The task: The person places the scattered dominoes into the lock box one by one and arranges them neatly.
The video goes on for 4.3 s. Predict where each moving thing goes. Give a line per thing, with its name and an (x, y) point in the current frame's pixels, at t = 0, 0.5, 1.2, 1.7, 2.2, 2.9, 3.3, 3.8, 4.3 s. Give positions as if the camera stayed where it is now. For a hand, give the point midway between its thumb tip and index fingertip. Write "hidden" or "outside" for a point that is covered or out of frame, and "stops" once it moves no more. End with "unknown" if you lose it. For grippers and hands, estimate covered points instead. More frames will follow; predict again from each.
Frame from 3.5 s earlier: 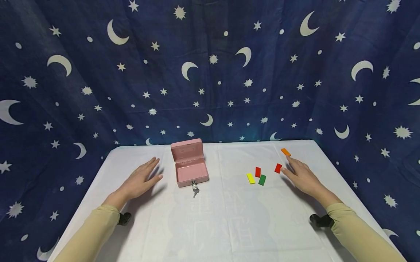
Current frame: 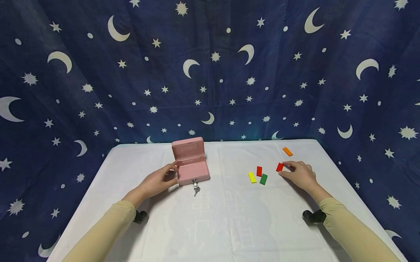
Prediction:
red domino: (280, 167) (280, 167) (280, 167) (280, 167) (279, 167) (279, 166) (272, 159) (251, 157) (231, 157)
right hand: (284, 169) (285, 169) (285, 170) (285, 170) (284, 170) (284, 169) (276, 161) (254, 159) (234, 159)

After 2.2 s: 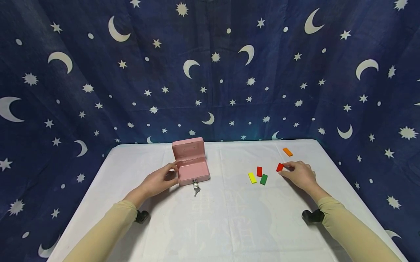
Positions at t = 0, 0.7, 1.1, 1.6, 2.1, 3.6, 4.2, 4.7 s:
red domino: (280, 167) (279, 167) (272, 159) (251, 157) (231, 158) (192, 167) (183, 171) (181, 172)
right hand: (285, 170) (284, 169) (276, 161) (255, 159) (234, 159) (194, 168) (186, 173) (183, 174)

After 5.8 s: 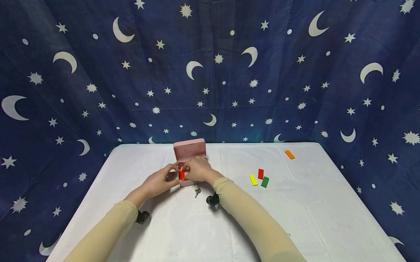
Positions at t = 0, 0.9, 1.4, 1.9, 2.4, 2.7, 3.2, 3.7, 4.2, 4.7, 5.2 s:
green domino: (265, 182) (265, 182) (265, 182) (265, 182) (265, 182) (265, 182) (265, 182) (265, 182) (266, 182) (266, 182) (262, 173)
right hand: (184, 177) (185, 174) (188, 171) (202, 167) (236, 166) (256, 171) (268, 182) (270, 185) (270, 185) (270, 185) (266, 175)

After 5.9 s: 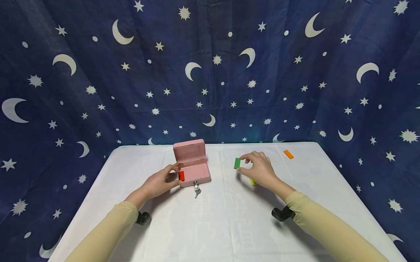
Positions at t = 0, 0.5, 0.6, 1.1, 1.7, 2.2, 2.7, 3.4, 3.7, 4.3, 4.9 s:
green domino: (237, 163) (218, 160) (216, 160) (200, 163) (190, 169) (186, 174) stops
right hand: (240, 165) (221, 161) (218, 162) (202, 165) (192, 171) (189, 175) (190, 177) (189, 176) (189, 176) (190, 172) (220, 166)

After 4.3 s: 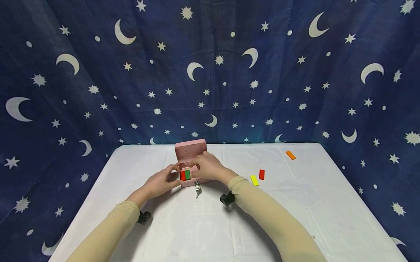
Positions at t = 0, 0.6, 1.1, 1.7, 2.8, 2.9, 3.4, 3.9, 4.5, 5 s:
red domino: (262, 175) (262, 175) (262, 175) (262, 175) (262, 175) (261, 175) (262, 174) (261, 175) (250, 166) (225, 162)
right hand: (192, 172) (221, 166) (254, 168) (265, 175) (266, 176) (266, 176) (266, 177) (266, 177) (254, 169) (229, 164)

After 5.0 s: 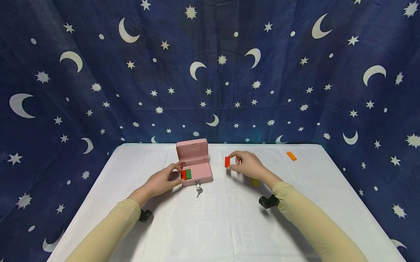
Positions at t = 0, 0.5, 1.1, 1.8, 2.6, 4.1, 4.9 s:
red domino: (227, 162) (204, 164) (194, 168) (194, 173) stops
right hand: (230, 164) (206, 164) (196, 169) (196, 174) (195, 173) (247, 167) (258, 181)

